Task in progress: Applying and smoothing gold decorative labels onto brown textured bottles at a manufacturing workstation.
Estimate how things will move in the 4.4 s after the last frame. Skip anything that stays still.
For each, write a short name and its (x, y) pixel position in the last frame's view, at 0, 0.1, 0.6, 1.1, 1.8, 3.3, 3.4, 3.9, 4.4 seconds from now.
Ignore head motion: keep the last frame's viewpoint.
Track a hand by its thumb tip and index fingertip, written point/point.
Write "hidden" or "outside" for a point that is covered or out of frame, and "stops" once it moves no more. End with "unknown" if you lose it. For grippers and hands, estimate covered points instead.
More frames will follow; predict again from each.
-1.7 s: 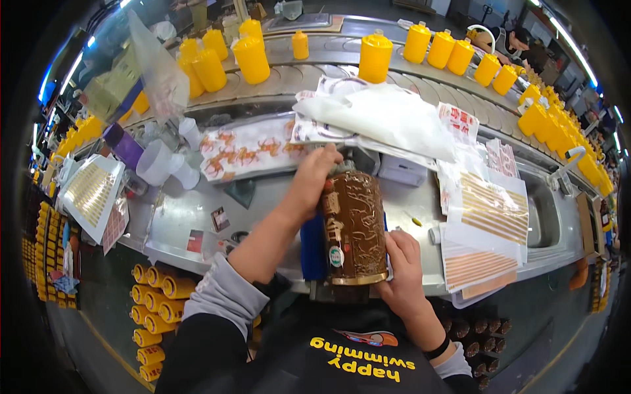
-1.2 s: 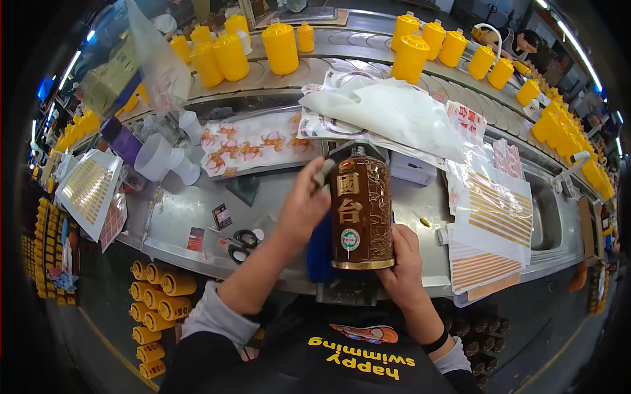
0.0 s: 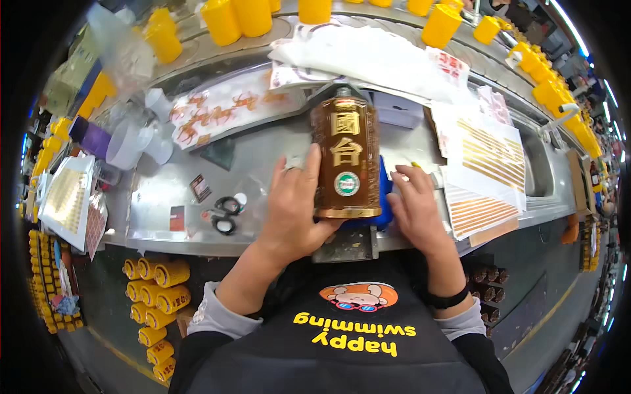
gold label strip: hidden hidden (477, 170) (471, 169) (473, 162) (439, 204) (438, 200) stops
red squeegee: hidden (396, 197) (408, 205) stops
left hand: (343, 216)/(313, 145) (340, 216)/(308, 146) (335, 210)/(298, 148) (332, 208)/(294, 150) (338, 210)/(303, 152) (337, 209)/(321, 148) (346, 213)/(315, 146) (334, 214)/(315, 143) (339, 205)/(312, 139)
right hand: (391, 199)/(395, 175) (403, 194)/(402, 176) (482, 184)/(478, 175) (486, 190)/(484, 178) (484, 185)/(487, 184) (442, 208)/(445, 207) stops

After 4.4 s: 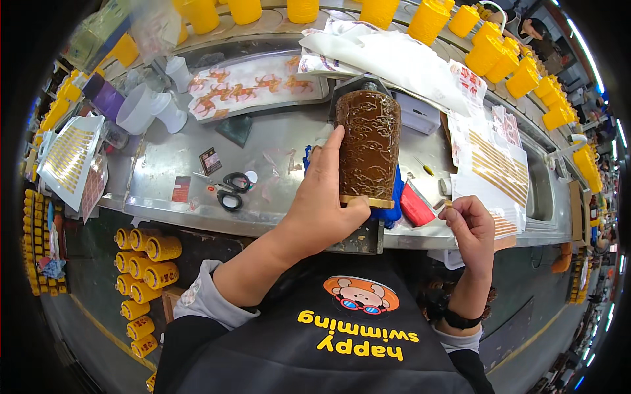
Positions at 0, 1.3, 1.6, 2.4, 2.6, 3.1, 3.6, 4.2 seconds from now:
brown textured bottle with gold characters: (368, 146) (378, 123) (378, 123) (391, 150) (367, 149) (359, 160) (358, 159) (364, 143)
gold label strip: (444, 204) (403, 226) (383, 211) (447, 173) (540, 185) hidden hidden (488, 174)
left hand: (353, 194)/(336, 126) (408, 240)/(416, 194) (371, 210)/(361, 207) (330, 177)/(335, 162) (300, 177)/(299, 144) (306, 195)/(304, 175) (319, 186)/(312, 166) (339, 180)/(343, 155)
right hand: (448, 211)/(450, 211) (419, 234)/(411, 229) (400, 219)/(396, 214) (495, 181)/(493, 182) (552, 176)/(550, 183) (518, 185)/(518, 181) (516, 191)/(515, 186) (508, 169)/(512, 170)

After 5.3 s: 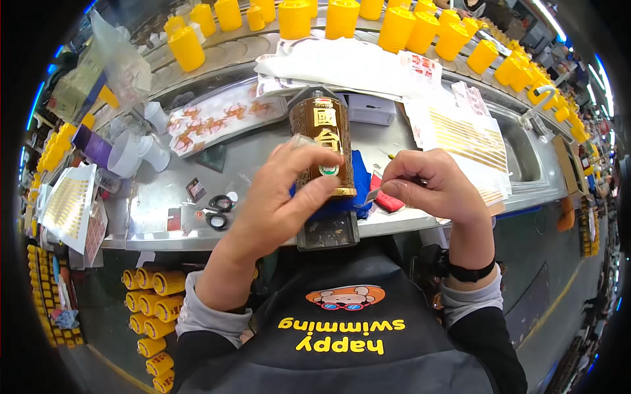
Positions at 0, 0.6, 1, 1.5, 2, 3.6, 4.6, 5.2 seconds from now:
gold label strip: (374, 194) (344, 208) (334, 194) stops
left hand: (337, 181)/(334, 165) (322, 217)/(321, 209) (305, 197)/(299, 199) (309, 196)/(299, 200) stops
right hand: (386, 191)/(390, 190) (366, 203)/(373, 200) (358, 190)/(365, 194) (355, 193)/(372, 197) (354, 194)/(371, 197) (348, 197)/(364, 199) stops

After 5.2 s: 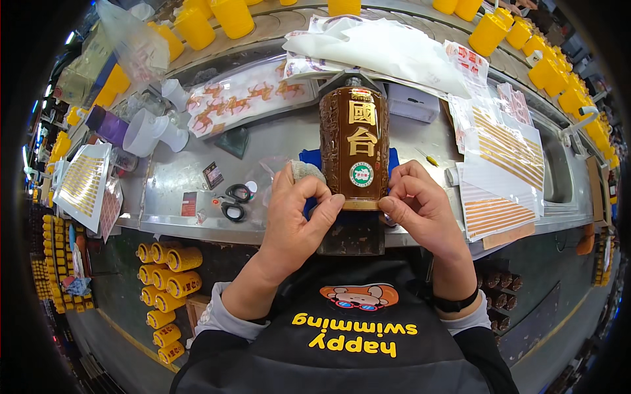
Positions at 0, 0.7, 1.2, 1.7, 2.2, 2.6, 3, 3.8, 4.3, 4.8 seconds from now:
gold label strip: (361, 205) (362, 206) (363, 204) (360, 204) (362, 204) (362, 201) (364, 200) (363, 200) (378, 201) (367, 200)
left hand: (339, 201)/(324, 205) (340, 202)/(323, 206) (340, 201)/(323, 206) (336, 201)/(321, 203) (333, 200)/(325, 201) (332, 199)/(325, 200) (332, 198)/(326, 196) (325, 225)/(318, 193) (353, 255)/(343, 207) (333, 233)/(319, 194)
right hand: (382, 204)/(393, 208) (381, 205)/(394, 207) (383, 204)/(396, 206) (385, 204)/(397, 208) (387, 203)/(398, 207) (390, 201)/(401, 206) (395, 200)/(404, 208) (403, 198)/(414, 208) stops

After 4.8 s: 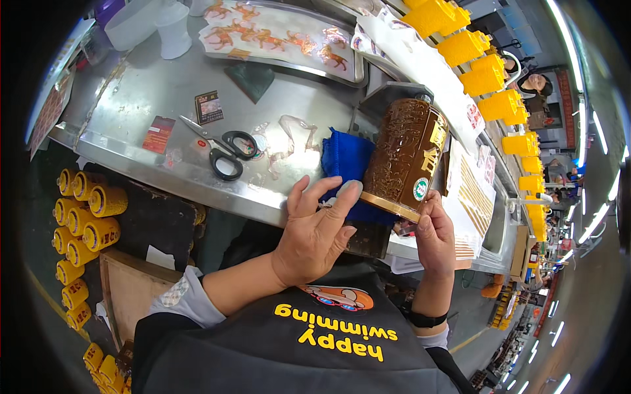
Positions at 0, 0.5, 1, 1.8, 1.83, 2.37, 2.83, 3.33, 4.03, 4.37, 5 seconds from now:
gold label strip: (392, 208) (395, 211) (409, 220) (392, 211) (391, 211) (400, 214) (395, 211) (404, 215) (403, 214) (398, 211) (398, 212)
left hand: (351, 229)/(357, 186) (349, 225)/(374, 212) (382, 232)/(408, 232) (376, 195)/(380, 153) (376, 194)/(379, 153) (369, 234)/(383, 237) (372, 214)/(396, 199) (372, 225)/(392, 227) (383, 201)/(383, 157) (386, 199)/(386, 157) (362, 226)/(377, 228)
right hand: (421, 216)/(418, 226) (417, 216)/(410, 225) (414, 220)/(403, 223) (410, 215)/(408, 219) (408, 215)/(407, 218) (414, 211)/(402, 220) (410, 214)/(404, 220) (418, 209)/(408, 223) (432, 213)/(422, 223) (420, 209)/(413, 220) (417, 211)/(411, 220)

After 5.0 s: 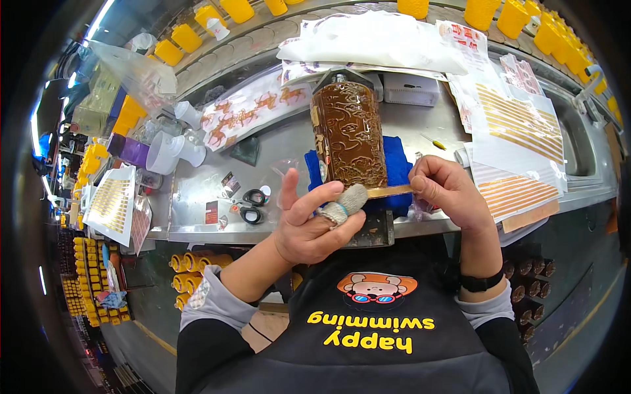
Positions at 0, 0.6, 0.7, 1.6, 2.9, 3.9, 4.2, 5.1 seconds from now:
gold label strip: (385, 191) (371, 194) (376, 192) (377, 192) (392, 189) (368, 192) (368, 193) (362, 193)
left hand: (344, 220)/(358, 217) (341, 216)/(340, 207) (339, 220)/(345, 216) (339, 217)/(347, 215) (367, 201)/(373, 183) (335, 213)/(336, 190) (333, 214)/(336, 191) (352, 200)/(333, 160)
right hand: (412, 179)/(419, 190) (406, 189)/(417, 194) (409, 185)/(421, 190) (408, 184)/(418, 187) (404, 180)/(414, 185) (400, 185)/(411, 188) (403, 184)/(411, 190) (391, 185)/(399, 188)

